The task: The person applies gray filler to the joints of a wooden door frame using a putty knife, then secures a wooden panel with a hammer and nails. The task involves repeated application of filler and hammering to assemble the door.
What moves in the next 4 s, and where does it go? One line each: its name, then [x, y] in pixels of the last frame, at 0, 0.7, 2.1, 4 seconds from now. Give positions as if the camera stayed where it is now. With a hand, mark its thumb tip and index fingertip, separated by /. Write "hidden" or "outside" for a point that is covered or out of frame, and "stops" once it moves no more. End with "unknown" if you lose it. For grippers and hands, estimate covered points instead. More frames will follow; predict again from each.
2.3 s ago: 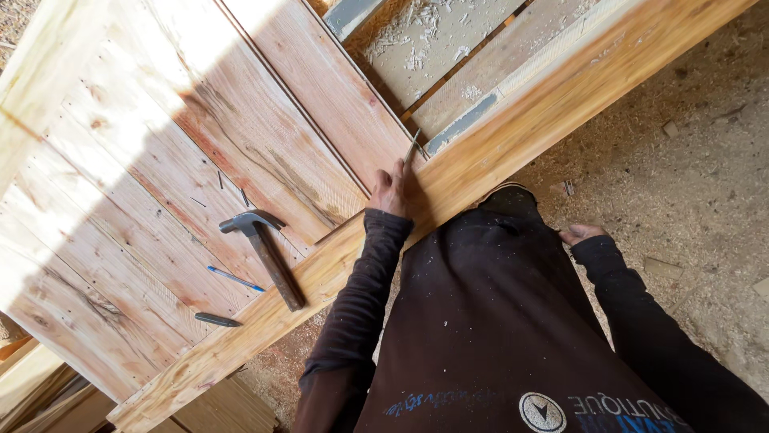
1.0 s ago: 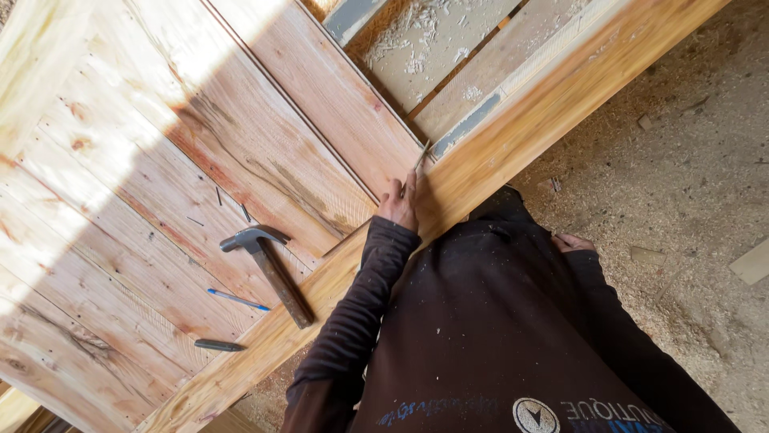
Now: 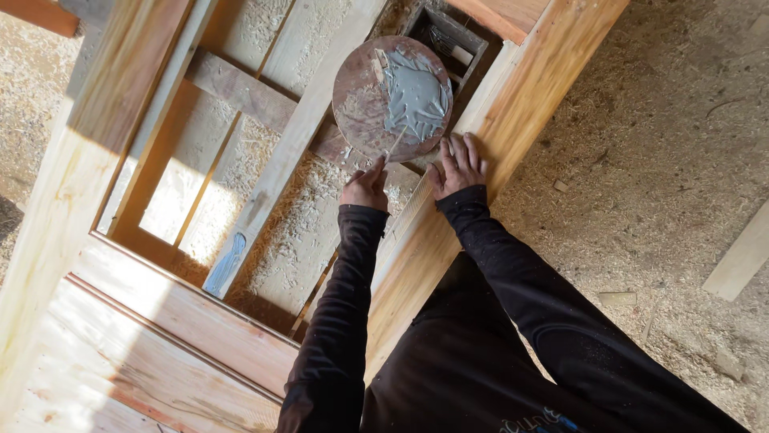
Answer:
thin flat wooden spreader stick: [379, 172] [390, 169] [91, 285] hidden
left hand: [383, 174]/[381, 160] [385, 171]/[381, 155] [105, 273]/[109, 248] unknown
right hand: [431, 167]/[446, 140] [435, 159]/[442, 131] [451, 183]/[468, 175] [423, 190]/[441, 170]

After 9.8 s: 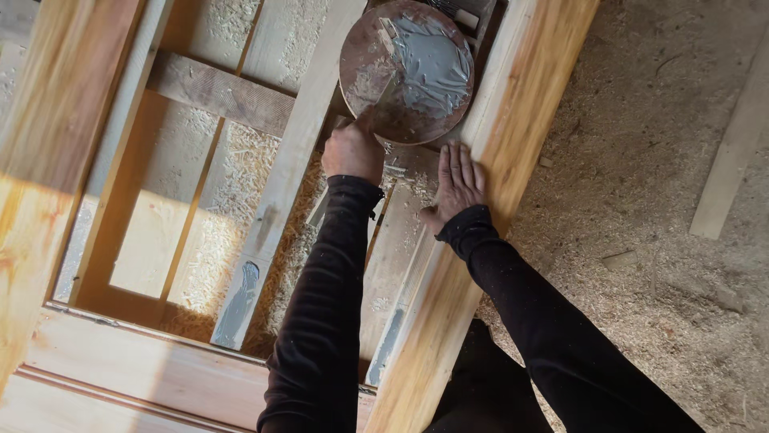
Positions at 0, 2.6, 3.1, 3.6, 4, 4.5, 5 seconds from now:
thin flat wooden spreader stick: [352, 150] [163, 401] [94, 320] [47, 287] [308, 185] [332, 115] [340, 115]
left hand: [369, 128]/[375, 107] [172, 379]/[181, 343] [160, 302]/[149, 316] [115, 273]/[103, 289] [319, 167]/[327, 146] [366, 95]/[376, 90] [373, 94]/[389, 84]

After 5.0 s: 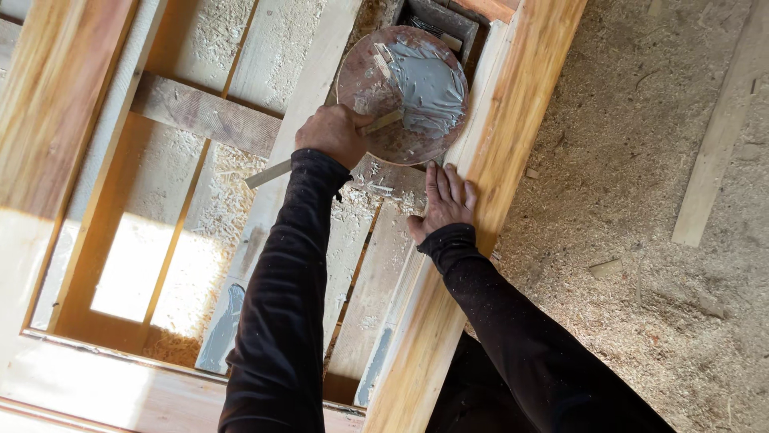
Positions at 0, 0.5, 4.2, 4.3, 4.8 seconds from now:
thin flat wooden spreader stick: [324, 148] [364, 153] [31, 384] [36, 394] [225, 418]
left hand: [356, 127]/[371, 116] [390, 136]/[406, 125] [99, 342]/[100, 369] [106, 352]/[104, 376] [225, 395]/[211, 374]
right hand: [413, 216]/[436, 160] [414, 214]/[435, 159] [432, 152]/[437, 109] stops

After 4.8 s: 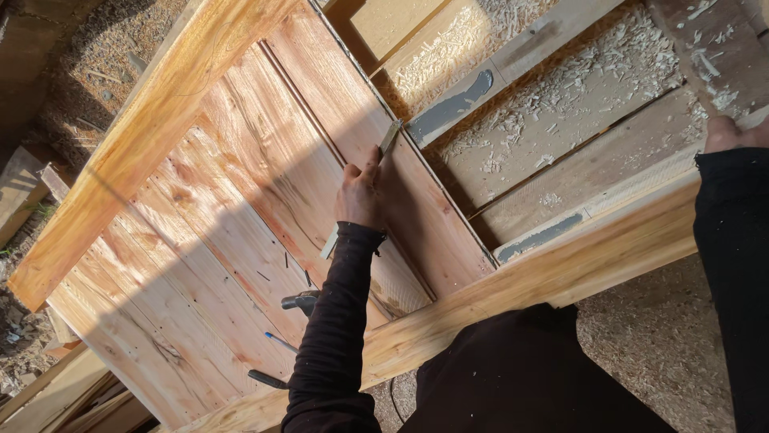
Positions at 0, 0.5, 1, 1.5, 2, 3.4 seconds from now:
thin flat wooden spreader stick: [362, 189] [341, 202] [308, 121] [323, 60] [360, 214] hidden
left hand: [374, 171]/[376, 145] [356, 175]/[368, 147] [361, 124]/[370, 123] [354, 70]/[340, 78] [380, 198]/[379, 170] [336, 28]/[325, 41]
right hand: [704, 109]/outside [705, 104]/outside [707, 107]/outside [724, 98]/outside outside/[739, 66] [744, 137]/outside

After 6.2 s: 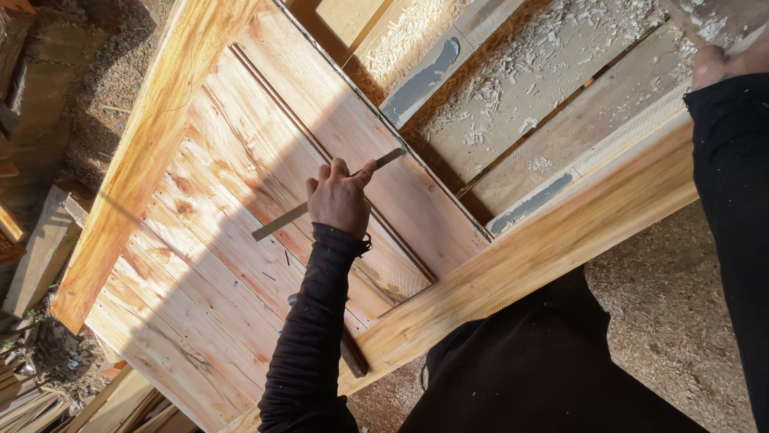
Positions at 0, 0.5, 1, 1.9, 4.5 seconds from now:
thin flat wooden spreader stick: [329, 194] [308, 63] [247, 23] outside [372, 187]
left hand: [350, 174]/[372, 152] [362, 104]/[357, 105] [293, 50]/[293, 56] outside [389, 187]/[409, 153]

